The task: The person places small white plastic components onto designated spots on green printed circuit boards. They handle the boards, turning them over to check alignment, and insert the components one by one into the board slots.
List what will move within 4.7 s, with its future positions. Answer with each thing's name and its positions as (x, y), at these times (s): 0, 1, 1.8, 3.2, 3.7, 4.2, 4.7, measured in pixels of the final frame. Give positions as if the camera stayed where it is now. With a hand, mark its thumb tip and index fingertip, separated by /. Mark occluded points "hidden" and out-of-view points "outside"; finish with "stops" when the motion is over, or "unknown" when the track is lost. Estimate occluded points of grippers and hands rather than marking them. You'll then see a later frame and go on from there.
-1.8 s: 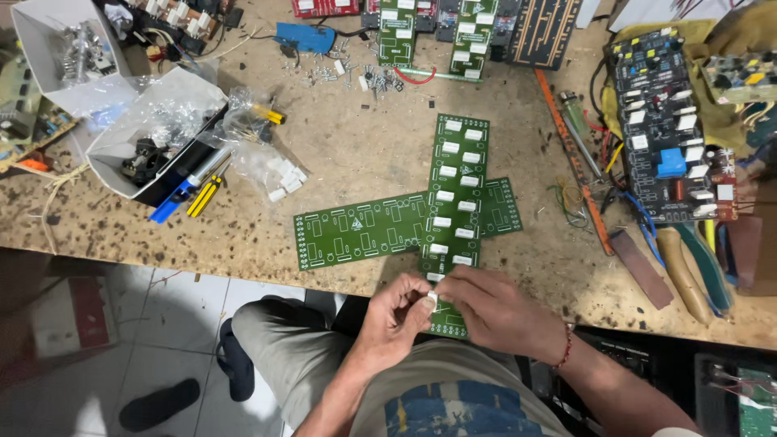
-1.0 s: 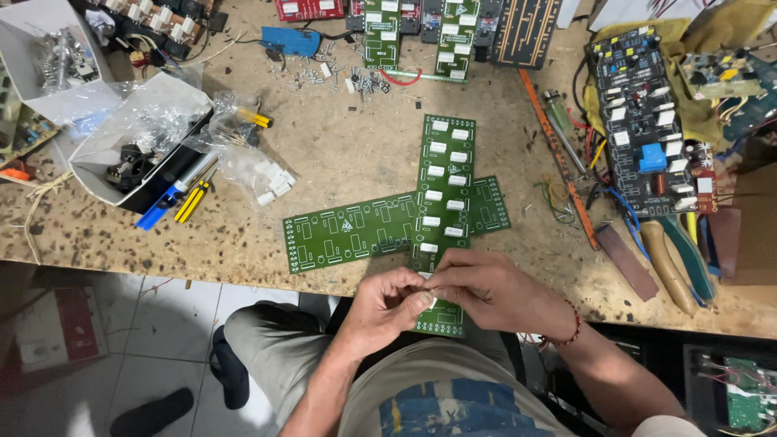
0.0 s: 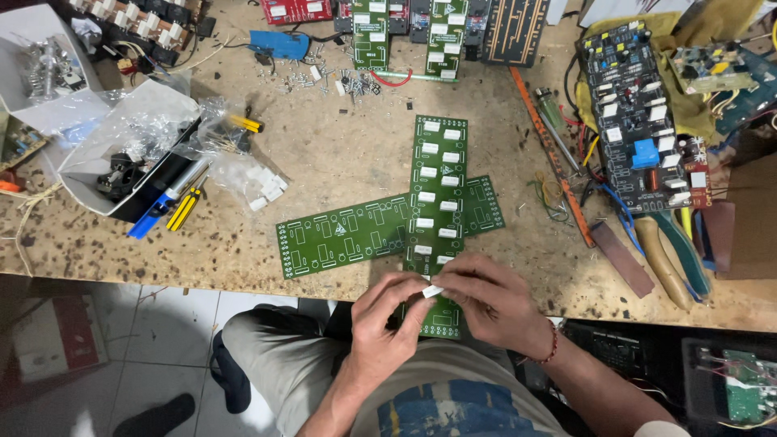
green circuit board with white components: (437, 226) (437, 226) (432, 223) (402, 202) stops
small white rectangular component: (432, 290) (468, 255) (452, 277) (451, 286) (447, 284) (447, 281) (450, 277)
left hand: (432, 297)/(426, 285) (395, 324)/(384, 319) (425, 306)/(423, 284) (426, 316)/(426, 308) (427, 315)/(425, 323) (427, 316)/(427, 318) (428, 316)/(427, 309)
right hand: (445, 288)/(434, 280) (470, 263)/(463, 245) (461, 284)/(453, 273) (455, 293)/(454, 278) (450, 292)/(449, 277) (453, 290)/(451, 276) (455, 284)/(451, 269)

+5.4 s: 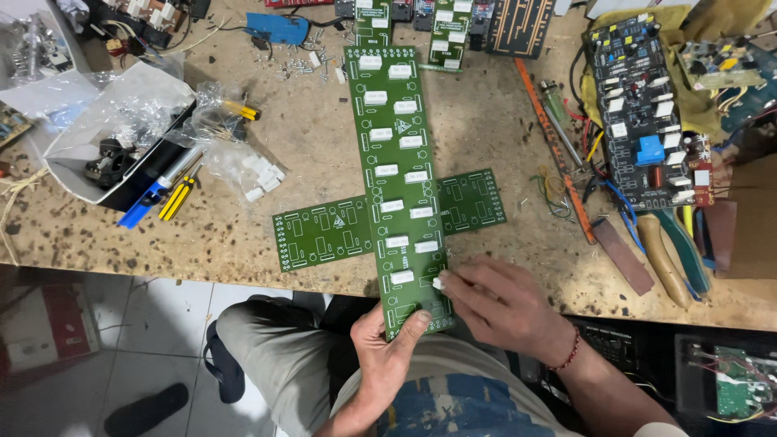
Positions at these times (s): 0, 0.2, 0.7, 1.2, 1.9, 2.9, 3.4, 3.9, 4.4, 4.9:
green circuit board with white components: (402, 192) (404, 193) (408, 194) (409, 193) (404, 194) (411, 197) (383, 212) (378, 218) (378, 212) (389, 215)
small white rectangular component: (438, 283) (437, 286) (440, 288) (435, 290) (422, 285) (432, 285) (423, 299) stops
left hand: (427, 313)/(425, 305) (426, 314)/(424, 308) (428, 315)/(425, 302) (427, 314)/(422, 299) (416, 312)/(416, 299) (424, 309)/(422, 292) (423, 299)/(395, 275) stops
right hand: (450, 291)/(443, 280) (450, 297)/(441, 282) (448, 297)/(444, 282) (440, 303)/(442, 287) (452, 282)/(427, 280) (440, 302)/(441, 273) (434, 317)/(434, 289) (437, 312)/(441, 301) (433, 311)/(429, 280) (433, 306)/(449, 310)

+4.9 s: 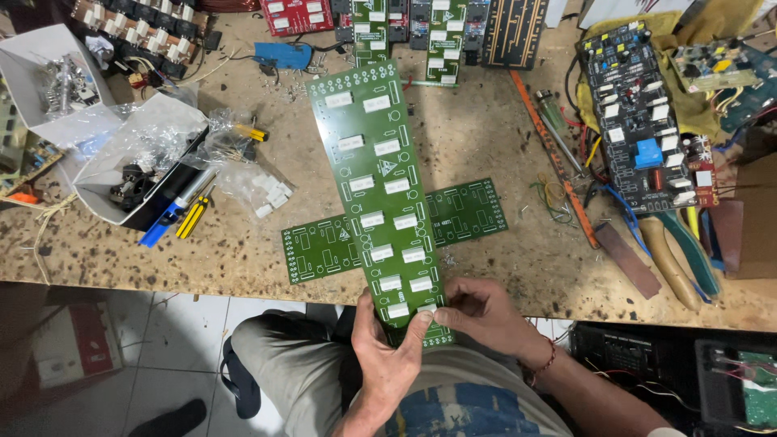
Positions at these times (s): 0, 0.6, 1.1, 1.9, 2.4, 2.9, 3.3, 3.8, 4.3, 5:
green circuit board with white components: (390, 226) (394, 225) (400, 224) (428, 227) (416, 235) (399, 260) (389, 274) (391, 276) (397, 256) (394, 249)
small white rectangular component: (427, 310) (429, 311) (433, 311) (449, 316) (448, 320) (447, 343) (446, 348) (438, 356) (443, 336) (442, 323)
left hand: (427, 312)/(395, 286) (427, 313)/(400, 288) (432, 312)/(400, 279) (434, 321)/(431, 292) (430, 327)/(431, 305) (395, 306)/(393, 297) (401, 292)/(411, 265) (401, 294)/(407, 271) (379, 262)/(409, 250) (367, 252)/(391, 242)
right hand: (435, 313)/(452, 317) (432, 322)/(421, 310) (437, 325)/(420, 311) (453, 272)/(444, 257) (444, 277)/(438, 279) (435, 302)/(424, 297) (445, 297)/(434, 288) (454, 285)/(446, 276) stops

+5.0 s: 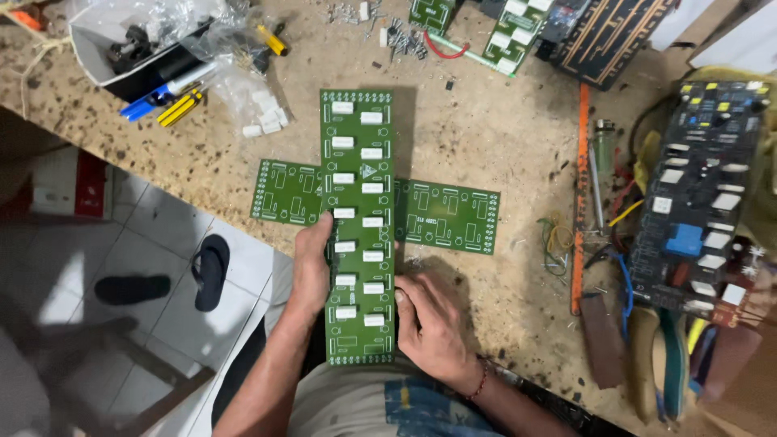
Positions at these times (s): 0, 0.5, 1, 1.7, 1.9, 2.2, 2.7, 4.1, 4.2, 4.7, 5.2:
green circuit board with white components: (359, 226) (353, 227) (364, 234) (362, 235) (363, 233) (361, 235) (360, 237) (364, 244) (360, 243) (362, 240) (364, 236)
small white rectangular component: (374, 320) (360, 322) (362, 328) (362, 329) (364, 328) (364, 329) (363, 330) (356, 335) (354, 336) (353, 331) (356, 328)
left hand: (327, 217)/(361, 217) (313, 214)/(353, 220) (328, 220)/(356, 241) (326, 219)/(347, 249) (326, 218)/(362, 233) (324, 221)/(365, 231) (324, 219)/(364, 229) (334, 224)/(367, 246) (335, 225)/(365, 247) (337, 223)/(361, 250) (364, 240)/(371, 230)
right hand: (400, 295)/(394, 281) (382, 295)/(378, 287) (384, 297)/(384, 290) (391, 299)/(389, 291) (391, 300)/(387, 291) (391, 299)/(383, 290) (391, 301)/(386, 291) (378, 306)/(379, 298) (376, 305)/(377, 300) (382, 301)/(382, 296) (386, 298)/(388, 286)

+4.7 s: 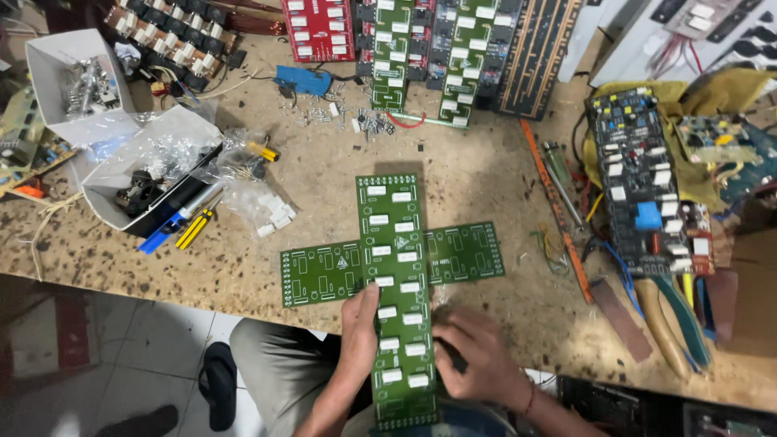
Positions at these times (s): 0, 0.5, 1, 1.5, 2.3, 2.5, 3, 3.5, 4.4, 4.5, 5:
green circuit board with white components: (398, 295) (396, 295) (392, 300) (392, 297) (378, 251) (369, 249) (367, 241) (395, 212) (390, 211) (389, 211) (396, 211)
small white rectangular component: (418, 380) (418, 378) (420, 384) (421, 384) (433, 323) (434, 314) (439, 299) (457, 285) (451, 287) (451, 287) (451, 257)
left hand: (373, 287)/(399, 305) (399, 295)/(400, 285) (392, 307)/(391, 314) (385, 304)/(393, 299) (376, 274)/(383, 253) (369, 274)/(373, 248) (361, 283)/(359, 268) (414, 298)/(411, 288) (414, 298)/(408, 286) (408, 301)/(400, 274) (352, 335)/(343, 308)
right hand: (435, 343)/(435, 338) (438, 340)/(435, 328) (434, 348)/(428, 341) (432, 347)/(430, 346) (427, 330)/(429, 302) (432, 322)/(439, 289) (447, 320)/(455, 295) (458, 305)/(462, 288) (460, 309)/(460, 283) (460, 309)/(461, 283) (464, 285)/(459, 267)

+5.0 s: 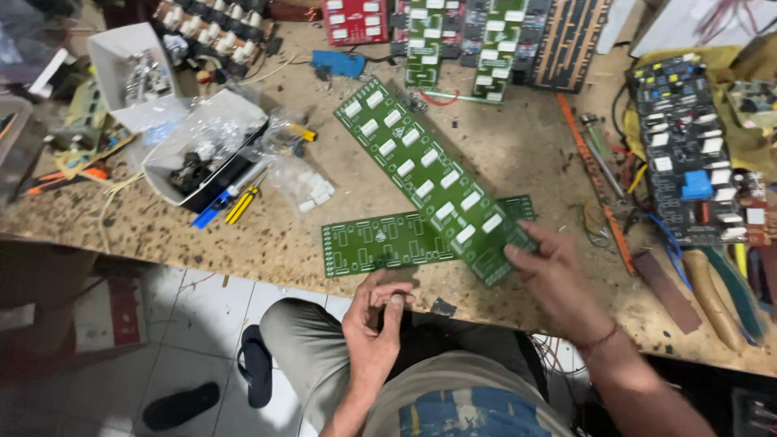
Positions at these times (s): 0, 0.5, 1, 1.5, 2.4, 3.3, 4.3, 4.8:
green circuit board with white components: (435, 181) (416, 156) (413, 148) stops
bare green circuit board: (419, 238) (419, 238) (419, 238) (423, 239) (337, 340) (340, 322) (435, 325) (424, 323)
small white rectangular component: (492, 223) (473, 163) stops
small white rectangular component: hidden hidden hidden hidden hidden hidden (378, 160) (406, 268)
clear plastic bag of white components: (302, 185) (302, 185) (302, 185) (302, 185) (302, 185) (295, 180) (335, 193) (335, 193)
left hand: (397, 295)/(387, 272) (368, 329)/(363, 309) (395, 330)/(391, 312) (393, 330)/(390, 312) (329, 332)/(328, 300) (337, 323)/(332, 340) (427, 313)/(374, 283) (391, 295)/(389, 258)
right hand: (505, 250)/(500, 233) (490, 179)/(486, 156) (456, 236)/(452, 207) (447, 262)/(444, 207) (364, 315)/(348, 301) (315, 217)/(315, 217) (368, 169)/(367, 158) (411, 274)/(397, 261)

